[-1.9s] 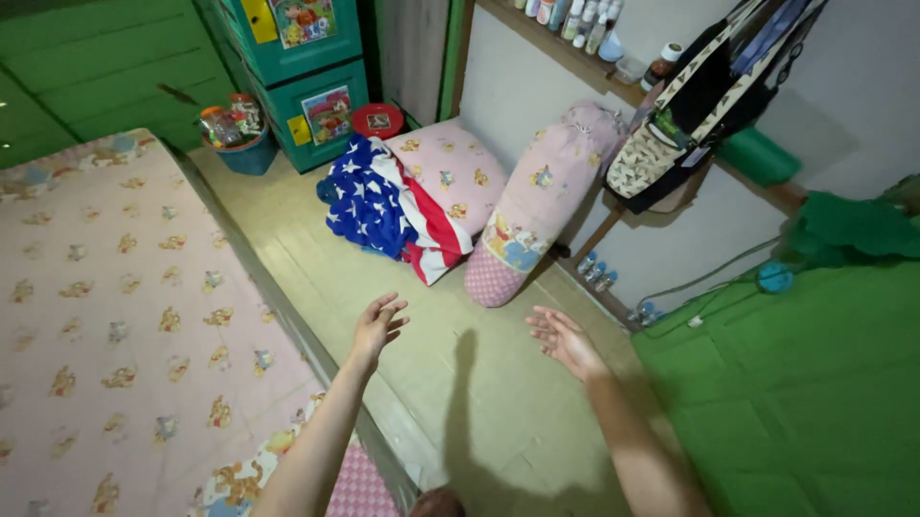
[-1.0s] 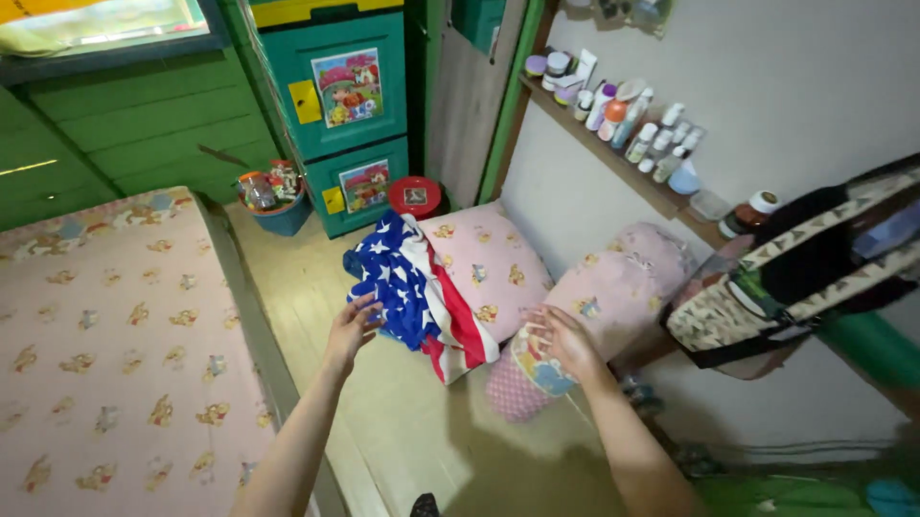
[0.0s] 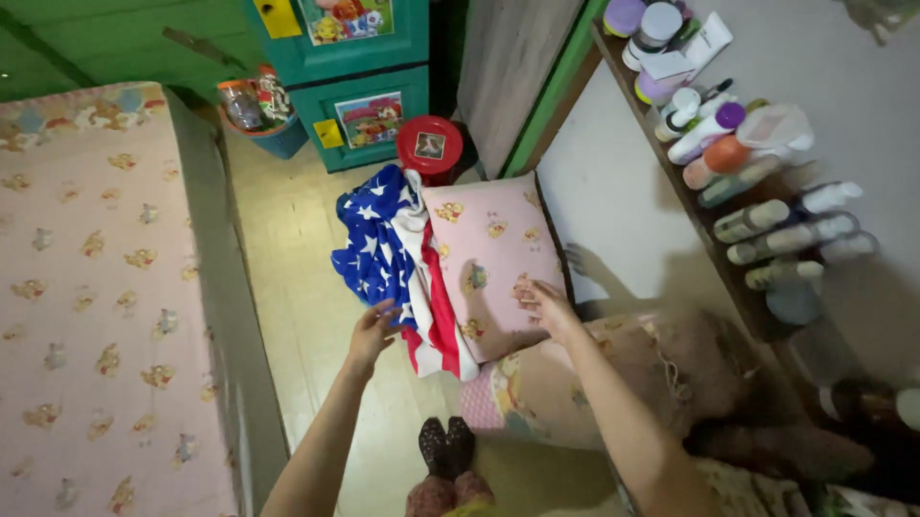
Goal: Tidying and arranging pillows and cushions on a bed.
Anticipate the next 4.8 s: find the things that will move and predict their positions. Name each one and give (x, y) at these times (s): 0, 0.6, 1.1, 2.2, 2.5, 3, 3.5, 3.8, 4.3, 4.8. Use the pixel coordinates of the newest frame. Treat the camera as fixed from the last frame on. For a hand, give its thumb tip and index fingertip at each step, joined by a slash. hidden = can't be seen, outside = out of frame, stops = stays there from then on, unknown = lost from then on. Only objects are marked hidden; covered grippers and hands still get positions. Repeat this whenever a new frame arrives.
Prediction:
pink Winnie the Pooh pillow: (494, 263) (494, 263) (494, 263) (470, 251) (407, 261) (372, 336) (262, 359) (242, 329) (234, 393) (140, 468)
left hand: (387, 313)/(394, 301) (455, 299)/(457, 292) (466, 292)/(452, 296) (484, 245)/(485, 263) (410, 230)/(415, 252) (327, 295)/(346, 289) (128, 421)/(146, 401) (52, 453)/(89, 420) outside outside
right hand: (529, 282)/(518, 285) (518, 291)/(517, 290) (483, 276)/(479, 272) (537, 265)/(533, 264) (530, 268)/(525, 270) (476, 271)/(485, 283) (375, 274)/(378, 264) (344, 266)/(338, 232) (334, 264)/(335, 237) (37, 503)/outside

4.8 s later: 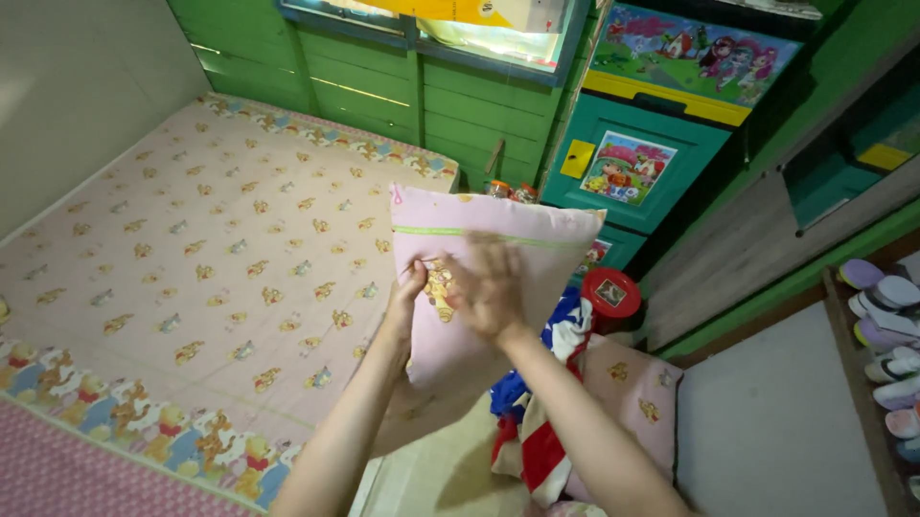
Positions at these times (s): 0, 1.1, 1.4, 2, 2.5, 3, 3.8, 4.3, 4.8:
pink Winnie the Pooh pillow: (471, 309) (446, 335) (447, 309) (485, 317) (514, 299) (474, 315) (448, 312) (437, 297) (456, 313)
left hand: (419, 261)/(434, 250) (385, 265)/(406, 257) (347, 236)/(364, 229) (505, 297)/(500, 255) (381, 328)/(397, 326) (395, 278)/(410, 275) (389, 264)/(398, 256) (385, 249)/(402, 237) (377, 252)/(395, 246)
right hand: (451, 283)/(450, 244) (536, 288)/(539, 278) (552, 300)/(534, 294) (517, 255)/(511, 247) (608, 217)/(589, 206) (531, 248)/(550, 232) (527, 275)/(533, 259) (539, 332)/(540, 311) (552, 297)/(536, 308)

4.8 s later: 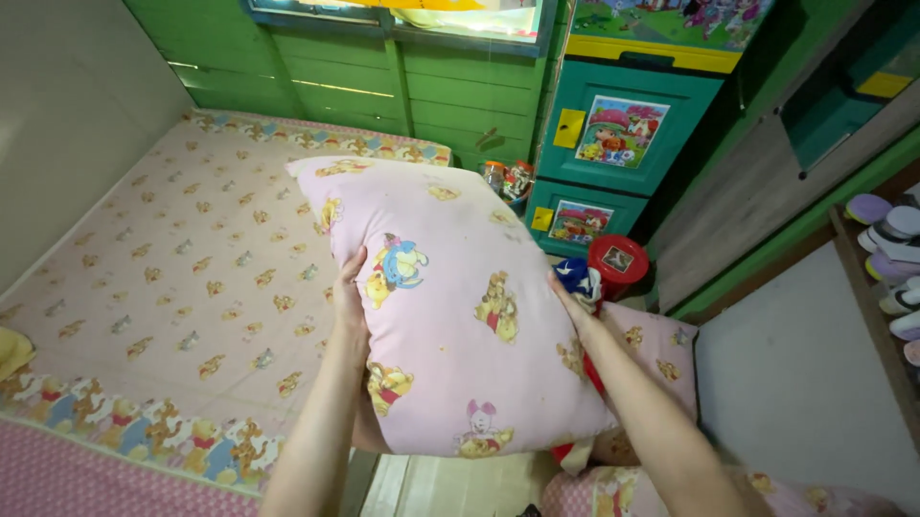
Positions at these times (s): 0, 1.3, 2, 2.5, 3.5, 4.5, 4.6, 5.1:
pink Winnie the Pooh pillow: (453, 302) (509, 296) (487, 268) (452, 296) (449, 319) (449, 313) (444, 311) (455, 301)
left hand: (360, 250)/(379, 242) (422, 394)/(401, 380) (379, 289)/(373, 282) (395, 275)/(394, 256) (399, 270)/(401, 261) (354, 252)/(369, 246) (331, 251)/(356, 249) (325, 243)/(350, 242)
right hand: (549, 273)/(535, 286) (570, 212)/(559, 207) (599, 228)/(573, 226) (563, 216)/(572, 194) (492, 283)/(502, 245) (521, 280)/(527, 271) (515, 278)/(524, 271) (536, 267)/(527, 261)

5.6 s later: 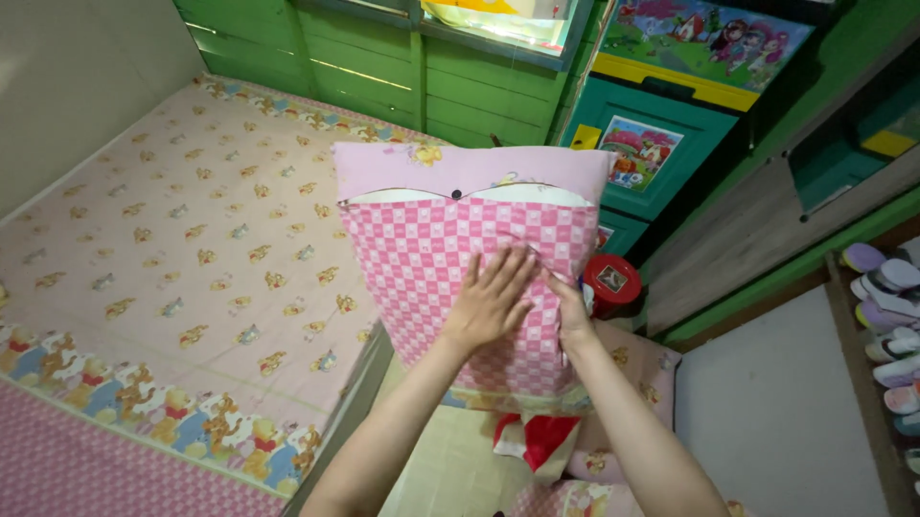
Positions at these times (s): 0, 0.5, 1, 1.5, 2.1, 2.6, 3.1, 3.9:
pink Winnie the Pooh pillow: (474, 273) (494, 274) (487, 316) (455, 289) (440, 299) (445, 296) (465, 313) (455, 325)
left hand: (533, 301)/(532, 255) (361, 284)/(359, 282) (405, 289)/(415, 292) (415, 285)/(424, 271) (392, 265)/(397, 250) (392, 261)/(396, 247) (354, 233)/(371, 246) (335, 365)/(334, 353)
right hand: (547, 272)/(535, 262) (604, 251)/(577, 242) (583, 217)/(586, 216) (442, 303)/(438, 263) (461, 300)/(463, 259) (554, 311)/(551, 312) (567, 268)/(551, 260) (518, 262)/(504, 256)

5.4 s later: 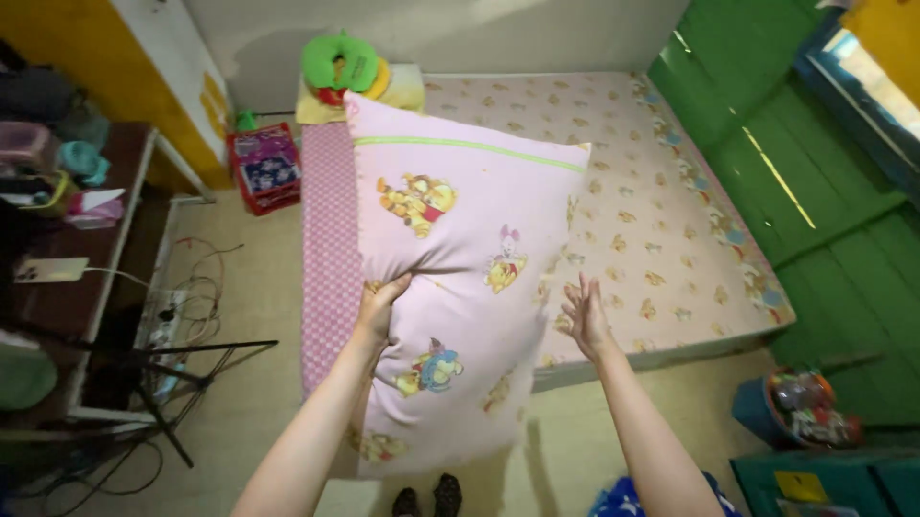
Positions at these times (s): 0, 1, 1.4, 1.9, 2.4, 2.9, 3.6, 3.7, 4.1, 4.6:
pink Winnie the Pooh pillow: (457, 287) (286, 284) (302, 263) (327, 251) (324, 219) (324, 149) (350, 158) (354, 166) (360, 178) (361, 167)
left hand: (410, 280)/(416, 270) (143, 241)/(194, 248) (215, 222)/(228, 217) (240, 203)/(264, 215) (257, 177)/(268, 186) (267, 112)/(277, 122) (305, 149)/(303, 151) (313, 160)/(304, 157) (319, 182)/(309, 180) (326, 179)/(323, 171)
right hand: (599, 281)/(582, 273) (368, 234)/(369, 231) (381, 212)/(383, 209) (407, 186)/(407, 194) (395, 170)/(397, 181) (378, 119)/(386, 131) (395, 138)/(398, 141) (401, 144)/(409, 143) (400, 181)/(423, 187) (410, 170)/(416, 172)

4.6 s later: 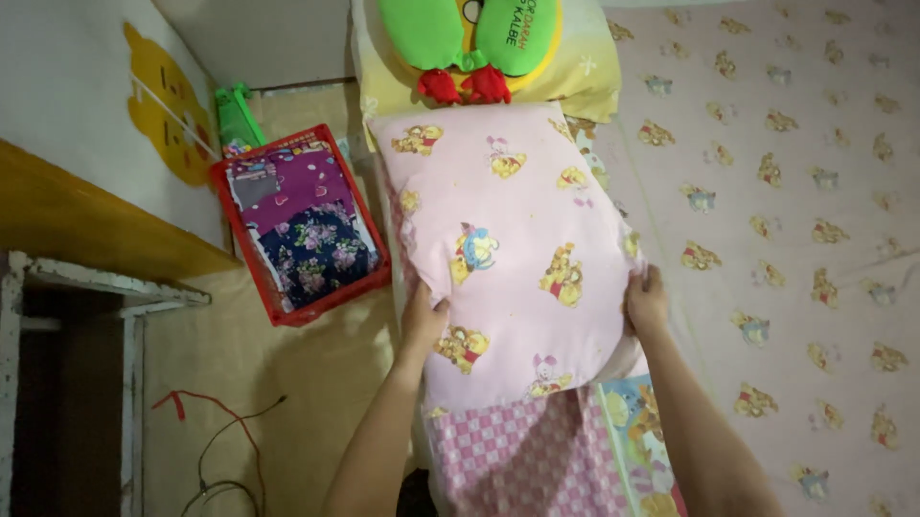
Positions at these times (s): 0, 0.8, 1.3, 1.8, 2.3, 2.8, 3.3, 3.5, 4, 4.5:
pink Winnie the Pooh pillow: (515, 258) (504, 273) (501, 285) (496, 253) (490, 241) stops
left hand: (447, 300)/(433, 276) (452, 406)/(432, 381) (464, 277)/(430, 243) (425, 209)/(397, 194) (479, 281)/(474, 252) (448, 435)/(440, 395) outside outside outside outside
right hand: (632, 271)/(636, 269) (616, 360)/(619, 347) (568, 291)/(596, 268) (593, 210)/(592, 207) (568, 272)/(588, 253) (612, 387)/(624, 373) outside outside outside outside

